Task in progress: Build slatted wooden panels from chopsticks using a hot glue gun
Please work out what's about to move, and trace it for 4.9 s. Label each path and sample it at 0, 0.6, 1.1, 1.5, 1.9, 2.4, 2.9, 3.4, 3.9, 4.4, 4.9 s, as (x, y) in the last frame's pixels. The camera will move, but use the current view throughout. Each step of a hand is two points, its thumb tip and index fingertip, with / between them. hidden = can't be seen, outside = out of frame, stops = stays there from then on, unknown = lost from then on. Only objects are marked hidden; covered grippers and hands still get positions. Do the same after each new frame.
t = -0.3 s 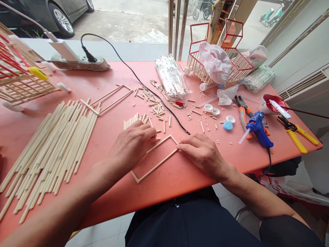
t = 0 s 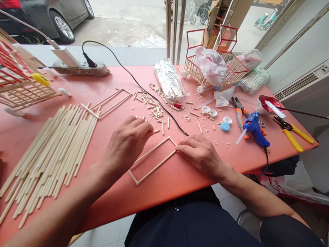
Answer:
left hand: (151, 130)/(150, 137) (152, 140)/(148, 148) (154, 137)/(154, 143) (150, 140)/(151, 148) (154, 138)/(151, 143) (154, 137)/(152, 143) (156, 134)/(154, 139) (179, 150)/(179, 159) (176, 132)/(180, 137) (174, 137)/(172, 145) (168, 145)/(170, 151)
right hand: (182, 147)/(176, 150) (181, 148)/(176, 150) (181, 148)/(175, 150) (179, 148)/(176, 150) (180, 148)/(176, 149) (179, 148)/(176, 150) (179, 148)/(176, 150) (182, 154)/(185, 157) (185, 119)/(180, 122) (176, 136)/(182, 142) (173, 141)/(183, 149)

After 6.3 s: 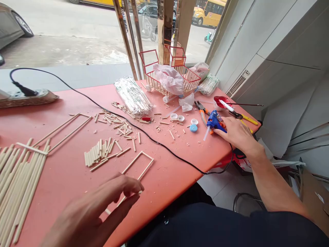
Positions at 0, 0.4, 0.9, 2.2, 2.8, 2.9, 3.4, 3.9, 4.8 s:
blue hot glue gun: (215, 122) (214, 122) (229, 119) (135, 137) (139, 138) (138, 138) (139, 138) (141, 138) (143, 139)
short chopstick piece: hidden (121, 164) (102, 152) (123, 149) stops
right hand: (216, 129)/(220, 122) (217, 128)/(217, 121) (229, 124)/(229, 119) (155, 136)/(157, 145) (155, 138)/(159, 147) (155, 138)/(159, 147) (154, 138)/(158, 146) (155, 138)/(159, 147) (156, 138)/(161, 147)

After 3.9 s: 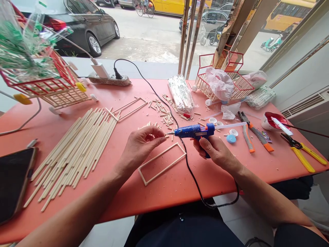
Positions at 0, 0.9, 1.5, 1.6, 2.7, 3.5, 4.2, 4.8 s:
blue hot glue gun: (197, 133) (198, 134) (199, 134) (199, 134) (199, 136) (208, 132) (202, 147) (200, 147)
short chopstick piece: (167, 137) (167, 136) (166, 136) (166, 136) (167, 137) (160, 127) (165, 129) (164, 127)
left hand: (167, 137)/(163, 138) (168, 137)/(167, 138) (170, 137)/(168, 139) (171, 137)/(168, 140) (172, 138)/(167, 140) (170, 130)/(164, 130) (166, 124)/(162, 126) (162, 127)/(163, 126)
right hand: (199, 138)/(195, 147) (200, 138)/(197, 147) (201, 139)/(196, 146) (202, 140)/(196, 147) (200, 141)/(197, 148) (204, 138)/(200, 141) (200, 153)/(201, 149) (199, 154)/(200, 152)

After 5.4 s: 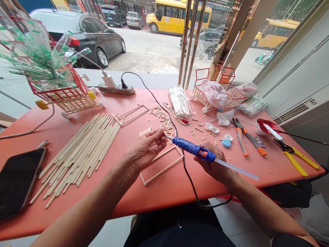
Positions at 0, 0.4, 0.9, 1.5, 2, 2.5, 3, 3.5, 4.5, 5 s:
blue hot glue gun: (195, 150) (196, 149) (194, 150) (196, 149) (194, 150) (194, 150) (194, 142) (248, 135) (253, 145) (253, 145)
short chopstick piece: (164, 132) (164, 132) (164, 132) (164, 132) (165, 133) (164, 133) (163, 131) (161, 132) (182, 154) (181, 151)
left hand: (167, 129)/(161, 131) (165, 130)/(161, 132) (167, 130)/(162, 131) (166, 131)/(162, 131) (163, 132)/(162, 131) (164, 130)/(162, 130) (166, 127)/(160, 130) (167, 131)/(159, 134) (187, 154)/(179, 153) (188, 153)/(181, 155)
right hand: (193, 153)/(194, 153) (193, 154)/(195, 152) (192, 155)/(195, 153) (193, 153)/(195, 153) (193, 155)/(195, 153) (193, 154)/(195, 154) (196, 148)/(192, 136) (243, 142)/(248, 130) (202, 146)/(200, 146) (180, 156)/(181, 156)

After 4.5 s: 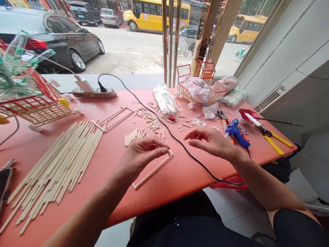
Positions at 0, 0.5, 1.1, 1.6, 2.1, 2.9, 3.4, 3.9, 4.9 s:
rectangular chopstick frame: (151, 167) (151, 167) (151, 167) (149, 161) (149, 163) (150, 162) (149, 161) stops
short chopstick piece: (169, 150) (168, 148) (170, 145) (167, 149) (166, 147) (166, 145) (165, 144) (165, 145) (169, 145)
left hand: (173, 149)/(166, 150) (174, 148)/(168, 151) (165, 148)/(160, 148) (155, 150)/(154, 155) (156, 146)/(158, 150) (156, 145)/(158, 152) (156, 145)/(158, 152) (155, 144)/(157, 149) (160, 144)/(164, 147)
right hand: (188, 140)/(187, 140) (167, 152)/(169, 152) (167, 150)/(172, 149) (166, 150)/(170, 151) (170, 148)/(172, 150) (169, 146)/(170, 148) (166, 145)/(168, 147) (166, 143)/(167, 143) (168, 149)/(174, 152)

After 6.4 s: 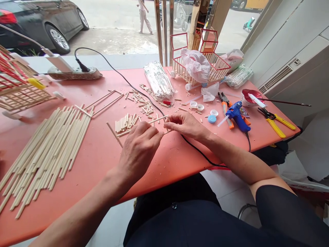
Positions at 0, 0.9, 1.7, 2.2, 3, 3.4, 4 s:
rectangular chopstick frame: (141, 131) (143, 131) (139, 128) (138, 128) (141, 126) (145, 121) (146, 119)
short chopstick piece: (166, 124) (167, 124) (163, 122) (163, 122) (165, 122) (164, 116) (165, 115)
left hand: (159, 135)/(161, 139) (161, 135)/(161, 142) (156, 132)/(159, 137) (155, 132)/(159, 137) (156, 133)/(160, 134) (141, 118)/(137, 103) (140, 116)/(133, 118)
right hand: (162, 125)/(170, 129) (164, 127)/(170, 131) (164, 126)/(171, 131) (165, 128)/(170, 130) (165, 124)/(169, 128) (167, 118)/(172, 123) (169, 115)/(173, 122)

